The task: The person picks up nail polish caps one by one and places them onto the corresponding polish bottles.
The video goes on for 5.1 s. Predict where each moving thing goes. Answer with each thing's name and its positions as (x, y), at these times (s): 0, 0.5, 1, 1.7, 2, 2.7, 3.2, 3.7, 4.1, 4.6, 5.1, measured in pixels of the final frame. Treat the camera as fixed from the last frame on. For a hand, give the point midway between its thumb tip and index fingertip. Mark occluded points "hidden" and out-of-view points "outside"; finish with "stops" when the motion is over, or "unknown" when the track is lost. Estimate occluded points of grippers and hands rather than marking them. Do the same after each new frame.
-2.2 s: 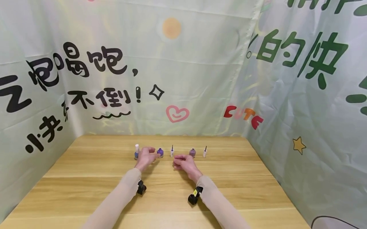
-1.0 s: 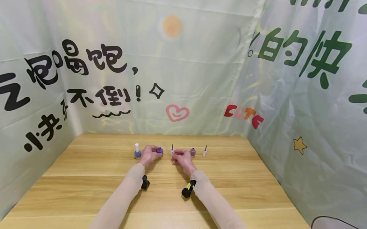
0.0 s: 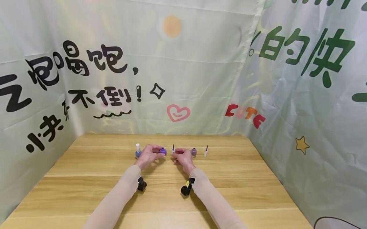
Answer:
violet nail polish bottle: (163, 152) (164, 152) (164, 153) (165, 151) (166, 150) (170, 150) (172, 152) stops
white cap with violet brush: (173, 151) (173, 150) (175, 151) (180, 146) (183, 146) (188, 145) (187, 145) (188, 144) (188, 143) (185, 144) (185, 144)
left hand: (166, 153) (167, 152) (168, 154) (170, 152) (170, 151) (174, 152) (176, 153) stops
right hand: (176, 153) (174, 152) (176, 154) (181, 149) (185, 148) (189, 145) (190, 145) (190, 144) (191, 140) (188, 141) (188, 142)

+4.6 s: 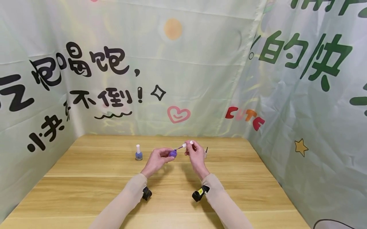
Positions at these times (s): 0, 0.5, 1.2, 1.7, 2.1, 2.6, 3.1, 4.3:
white cap with violet brush: (185, 145) (185, 145) (184, 147) (183, 148) (181, 148) (180, 149) (179, 150) (177, 151)
right hand: (189, 143) (188, 144) (186, 145) (184, 146) (182, 146) (181, 147) (181, 147) (178, 150)

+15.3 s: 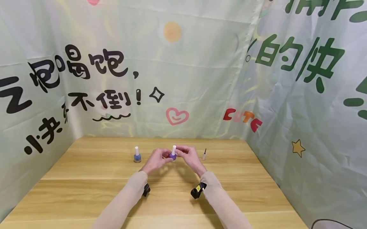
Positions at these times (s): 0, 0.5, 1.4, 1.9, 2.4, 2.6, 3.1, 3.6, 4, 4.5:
left hand: (176, 158) (173, 157) (171, 158) (172, 158) (171, 149) (172, 145) (188, 150) (196, 154) stops
right hand: (177, 149) (179, 156) (174, 158) (175, 158) (178, 158) (180, 157) (197, 151) (213, 151) (213, 156) (208, 156)

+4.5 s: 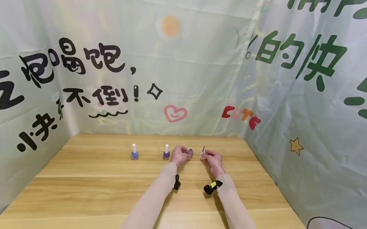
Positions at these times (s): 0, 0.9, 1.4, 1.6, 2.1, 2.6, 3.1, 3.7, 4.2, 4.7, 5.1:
white cap with mauve brush: (202, 153) (203, 152) (203, 152) (202, 152) (202, 152) (204, 151) (202, 150) (203, 145) (204, 145) (199, 144) (196, 145)
left hand: (192, 154) (195, 155) (195, 158) (195, 159) (197, 160) (196, 160) (192, 159) (189, 159) (188, 159) (190, 160) (191, 160)
right hand: (206, 154) (206, 154) (206, 154) (206, 154) (206, 154) (205, 153) (203, 152) (206, 147) (209, 144) (202, 141) (199, 141)

